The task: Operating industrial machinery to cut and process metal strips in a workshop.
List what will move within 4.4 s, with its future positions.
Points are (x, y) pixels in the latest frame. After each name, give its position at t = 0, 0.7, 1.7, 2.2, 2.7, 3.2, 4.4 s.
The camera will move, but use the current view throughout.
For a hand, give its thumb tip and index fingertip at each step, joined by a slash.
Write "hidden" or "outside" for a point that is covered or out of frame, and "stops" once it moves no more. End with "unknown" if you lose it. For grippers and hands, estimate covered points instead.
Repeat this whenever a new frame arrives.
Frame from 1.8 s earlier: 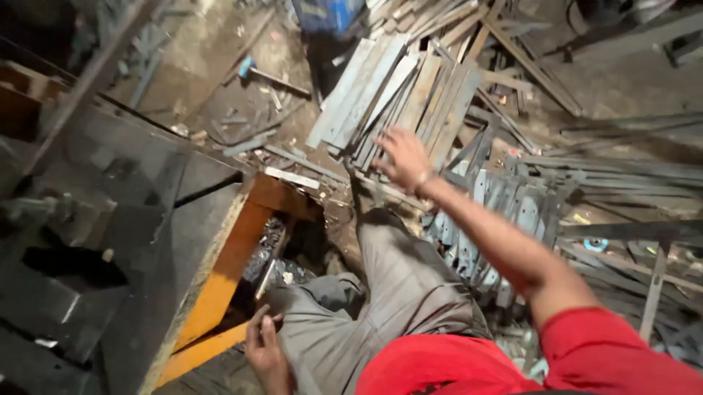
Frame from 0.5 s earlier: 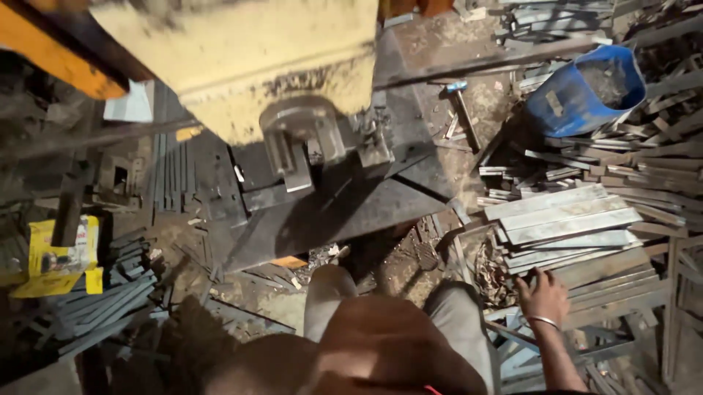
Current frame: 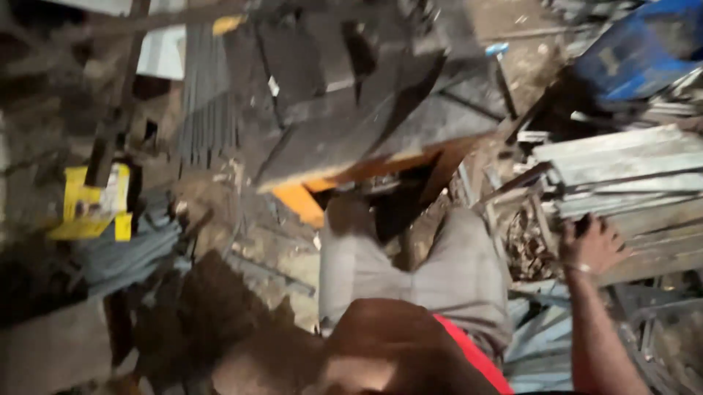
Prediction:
bundle of blue-grey metal strips: (621, 156) (621, 156) (621, 156) (632, 187) (635, 191) (625, 189) (578, 175)
right hand: (565, 225)/(589, 216) (581, 235)/(608, 223) (574, 243)/(598, 234) (594, 240)/(642, 238) (600, 238)/(644, 236) (602, 235)/(642, 235) (602, 241)/(639, 244)

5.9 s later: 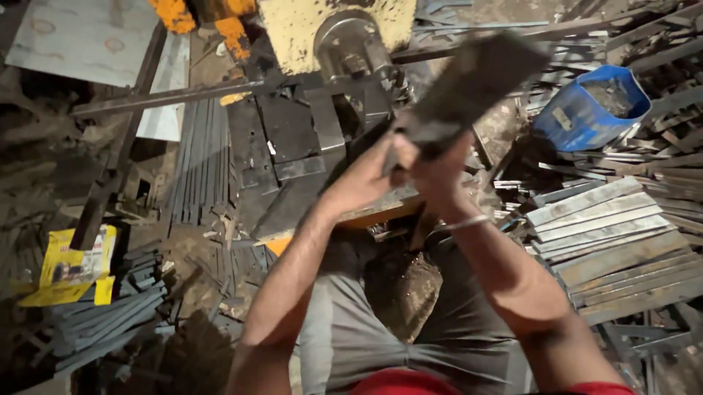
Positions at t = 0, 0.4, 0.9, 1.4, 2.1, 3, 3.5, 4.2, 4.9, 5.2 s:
bundle of blue-grey metal strips: (461, 99) (392, 110) (391, 114) (388, 111) (367, 192) (366, 177) (380, 168) (383, 164) stops
left hand: (410, 181)/(404, 126) (403, 178)/(391, 128) (405, 160)/(385, 135) (403, 139)/(380, 132) (369, 215)/(343, 178) (347, 197)/(330, 176) (333, 177)/(312, 168) (335, 183)/(322, 151) (338, 188)/(318, 163) (341, 187)/(320, 158)
right hand: (397, 137)/(418, 113) (369, 133)/(391, 97) (391, 136)/(405, 99) (382, 146)/(392, 137) (401, 195)/(400, 178) (400, 189)/(405, 158) (435, 159)/(446, 138) (427, 177)/(435, 134) (436, 156)/(444, 139) (429, 163)/(439, 136)

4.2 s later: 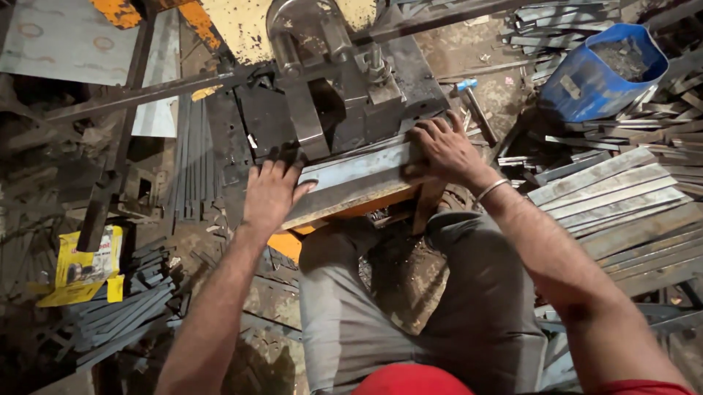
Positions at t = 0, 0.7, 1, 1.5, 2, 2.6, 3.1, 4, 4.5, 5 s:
bundle of blue-grey metal strips: (358, 166) (356, 164) (357, 161) (357, 156) (356, 155) (347, 153) (355, 148) stops
bundle of rusty grey metal strips: hidden hidden hidden hidden hidden hidden (628, 179) (628, 179) (607, 180) (606, 184)
left hand: (314, 189)/(298, 157) (319, 193)/(297, 170) (320, 193)/(297, 164) (317, 184)/(300, 149) (305, 186)/(285, 160) (299, 187)/(276, 152) (332, 181)/(314, 155) (529, 220)/(525, 199) (573, 207)/(549, 167) (563, 206)/(551, 186)
right hand: (410, 173)/(413, 128) (417, 150)/(424, 132) (410, 159)/(418, 130) (409, 155)/(411, 116) (423, 154)/(427, 124) (412, 153)/(415, 112) (538, 177)/(571, 148) (592, 258)/(633, 254) (595, 262)/(637, 249) (597, 256)/(640, 244)

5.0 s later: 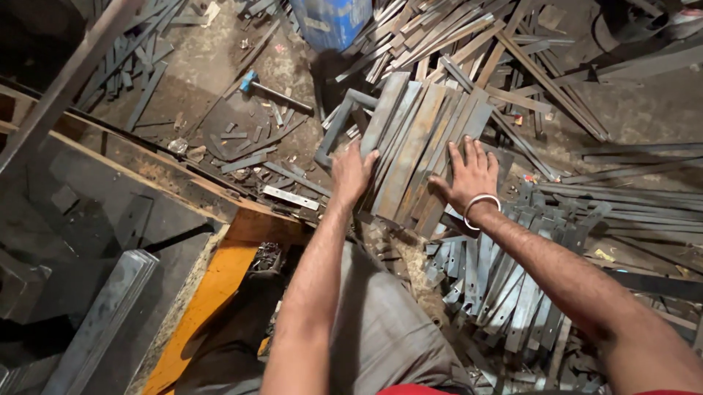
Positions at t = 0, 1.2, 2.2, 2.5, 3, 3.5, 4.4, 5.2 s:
bundle of rusty grey metal strips: (381, 123) (370, 131) (227, 311) (66, 382) outside outside (130, 346) (126, 308)
left hand: (377, 152)/(358, 138) (372, 163)/(357, 154) (265, 383)/(228, 334) outside/(96, 371) outside/(24, 358) outside outside/(75, 384) outside
right hand: (429, 179)/(452, 142) (428, 180)/(453, 145) (245, 319)/(228, 272) outside outside outside (172, 341)/(145, 309) (160, 291)/(133, 269)

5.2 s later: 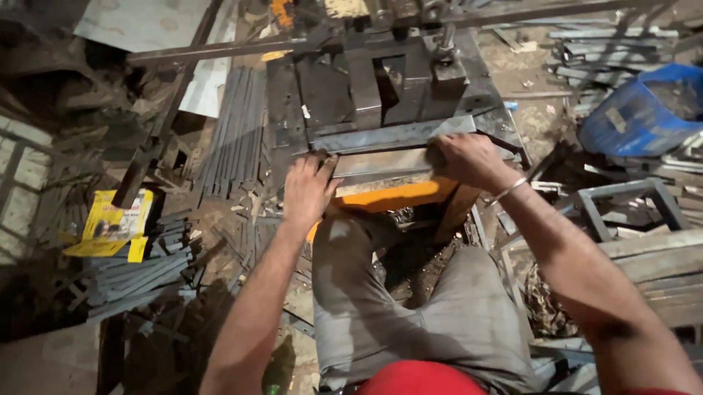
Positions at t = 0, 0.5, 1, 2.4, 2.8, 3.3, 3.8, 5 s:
bundle of rusty grey metal strips: (384, 163) (397, 158) (410, 148) stops
bundle of spotted grey metal strips: hidden hidden (670, 241) (632, 235) (634, 236) (635, 237) (644, 234) (250, 102)
left hand: (340, 182)/(334, 156) (344, 176)/(337, 153) (414, 186)/(417, 167) (593, 240)/(583, 239) (593, 260)/(587, 227) (585, 249)/(592, 226) (593, 246)/(592, 231) (300, 167)/(300, 126)
right hand: (435, 174)/(438, 149) (450, 162)/(460, 145) (530, 210)/(559, 191) (633, 291)/(671, 299) (629, 292)/(671, 300) (625, 291)/(667, 300) (628, 294)/(669, 305) (239, 134)/(237, 88)

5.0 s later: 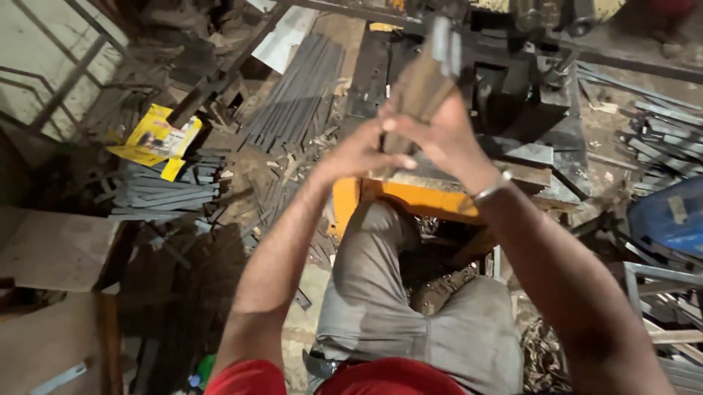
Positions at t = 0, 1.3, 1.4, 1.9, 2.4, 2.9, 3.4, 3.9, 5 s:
bundle of spotted grey metal strips: (417, 99) (325, 105) (329, 133) (447, 163) (466, 128) (478, 134) (482, 131) (485, 129) (476, 123)
left hand: (411, 169)/(418, 129) (341, 94)/(336, 90) (328, 117)/(330, 117) (435, 148)/(441, 156) (424, 142)/(422, 93) (422, 142)/(414, 112) (422, 139)/(414, 109) (419, 139)/(408, 105) (407, 124)/(387, 93)
right hand: (384, 123)/(398, 79) (355, 168)/(372, 138) (363, 193)/(382, 155) (488, 213)/(510, 193) (501, 159)/(515, 142) (521, 168)/(547, 139) (526, 159)/(562, 130) (528, 159)/(567, 121) (528, 171)/(543, 162)

